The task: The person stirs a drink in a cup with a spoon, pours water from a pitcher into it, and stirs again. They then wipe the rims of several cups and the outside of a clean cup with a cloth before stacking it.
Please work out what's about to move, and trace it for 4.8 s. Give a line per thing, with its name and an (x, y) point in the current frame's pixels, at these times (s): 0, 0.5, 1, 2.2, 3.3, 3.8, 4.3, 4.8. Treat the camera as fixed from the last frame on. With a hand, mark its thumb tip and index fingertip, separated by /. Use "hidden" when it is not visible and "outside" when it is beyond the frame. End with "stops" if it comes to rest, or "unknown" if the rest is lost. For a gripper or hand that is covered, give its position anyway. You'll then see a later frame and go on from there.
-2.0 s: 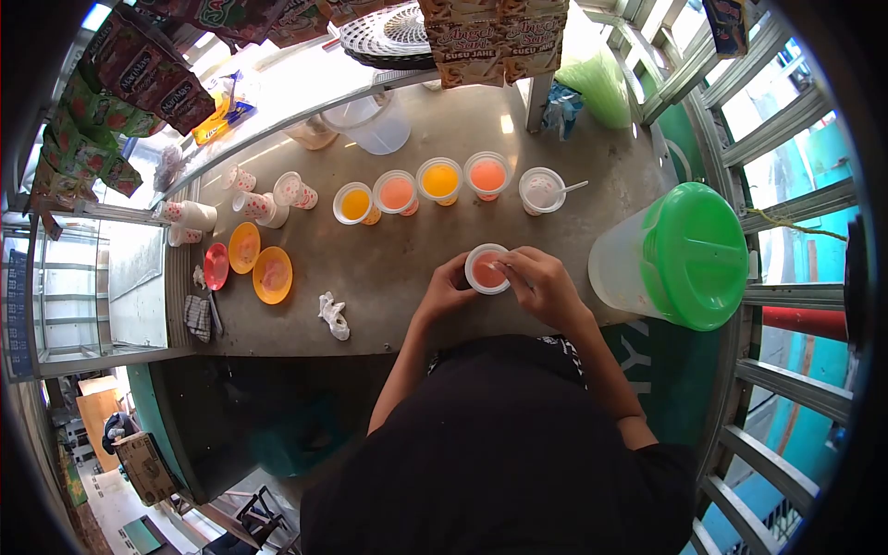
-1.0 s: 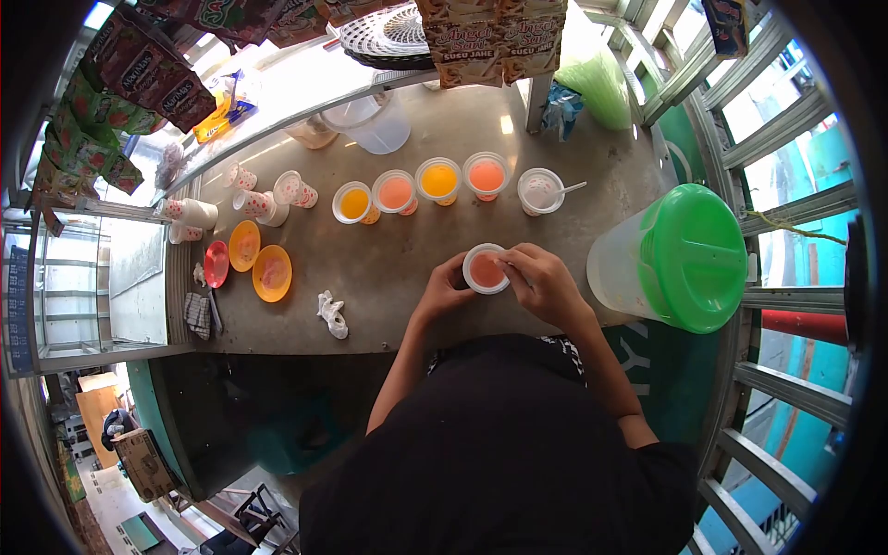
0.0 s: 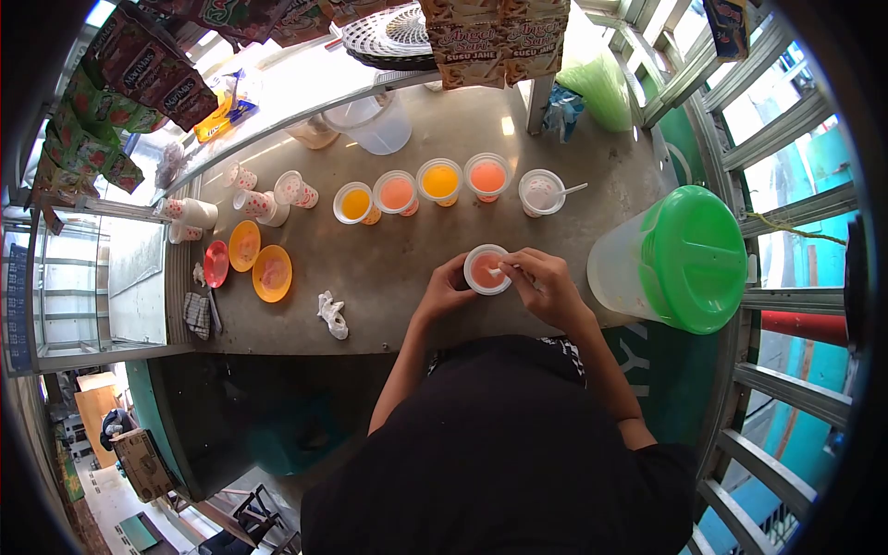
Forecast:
white plastic spoon: (505, 269) (512, 268) (506, 274) (440, 280) (433, 275) (429, 278) (427, 275) (433, 266)
plastic cup of pink drink: (488, 271) (488, 270) (488, 269) (431, 275) (430, 272) stops
left hand: (484, 293)/(484, 253) (485, 292)/(484, 254) (498, 291)/(486, 242) (440, 293)/(428, 257) (432, 292)/(424, 255) stops
right hand: (509, 274)/(503, 263) (518, 267)/(516, 261) (513, 283)/(509, 274) (448, 280)/(446, 276) (441, 273)/(440, 267) (435, 276)/(435, 270) (435, 272)/(435, 265) (441, 260)/(442, 254)

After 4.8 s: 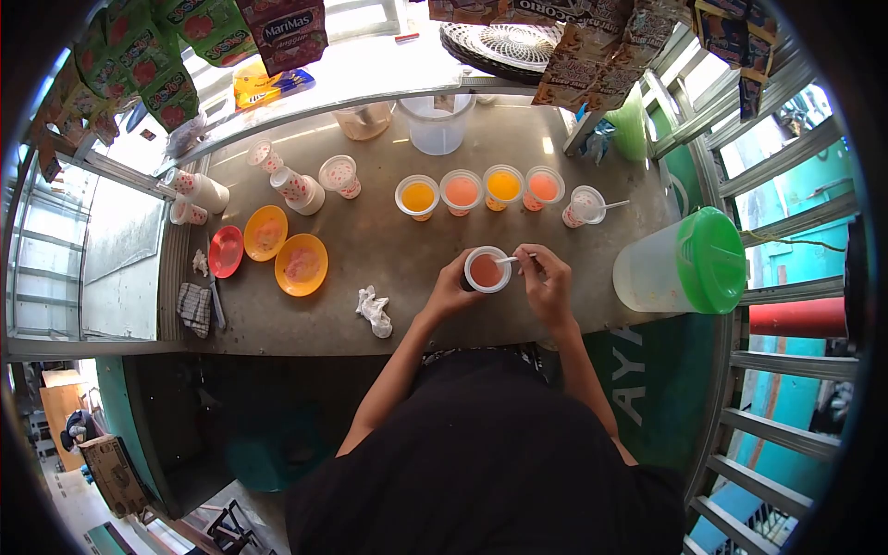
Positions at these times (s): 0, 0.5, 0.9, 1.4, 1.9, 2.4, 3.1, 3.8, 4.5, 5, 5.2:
right hand: (521, 254)/(519, 249) (512, 256)/(510, 254) (512, 256)/(511, 254) (510, 260)/(509, 256) (513, 262)/(510, 260) (520, 257)/(518, 254) (513, 263)/(512, 260) (517, 258)/(516, 253) (519, 258)/(518, 253) (511, 264)/(507, 255) (504, 272)/(499, 262)

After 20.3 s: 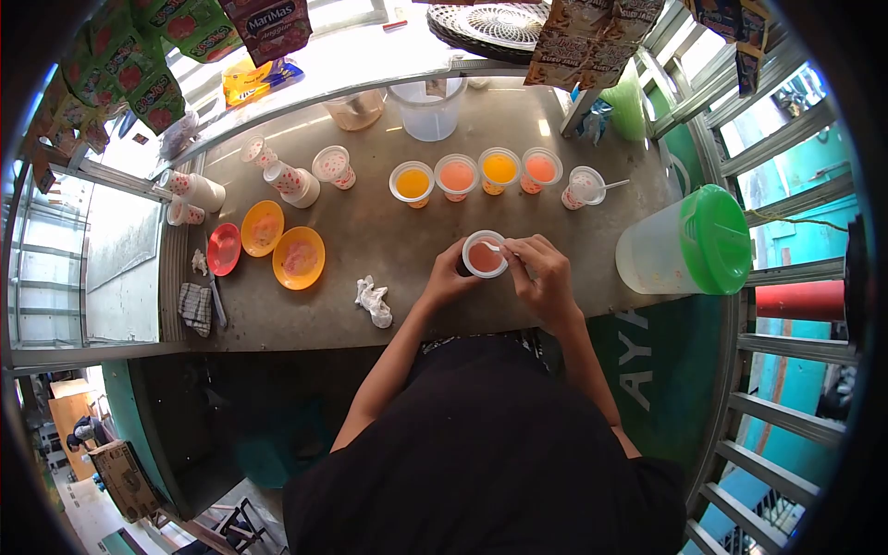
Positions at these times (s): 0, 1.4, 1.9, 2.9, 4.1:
white plastic spoon: (498, 248) (498, 254) (503, 249) (483, 268) (443, 168)
left hand: (489, 276)/(486, 242) (486, 275)/(484, 241) (488, 275)/(487, 242) (495, 276)/(484, 235) (489, 283)/(456, 242)
right hand: (509, 255)/(502, 244) (502, 259)/(499, 251) (510, 252)/(507, 244) (492, 282)/(487, 272) (488, 144)/(477, 152)

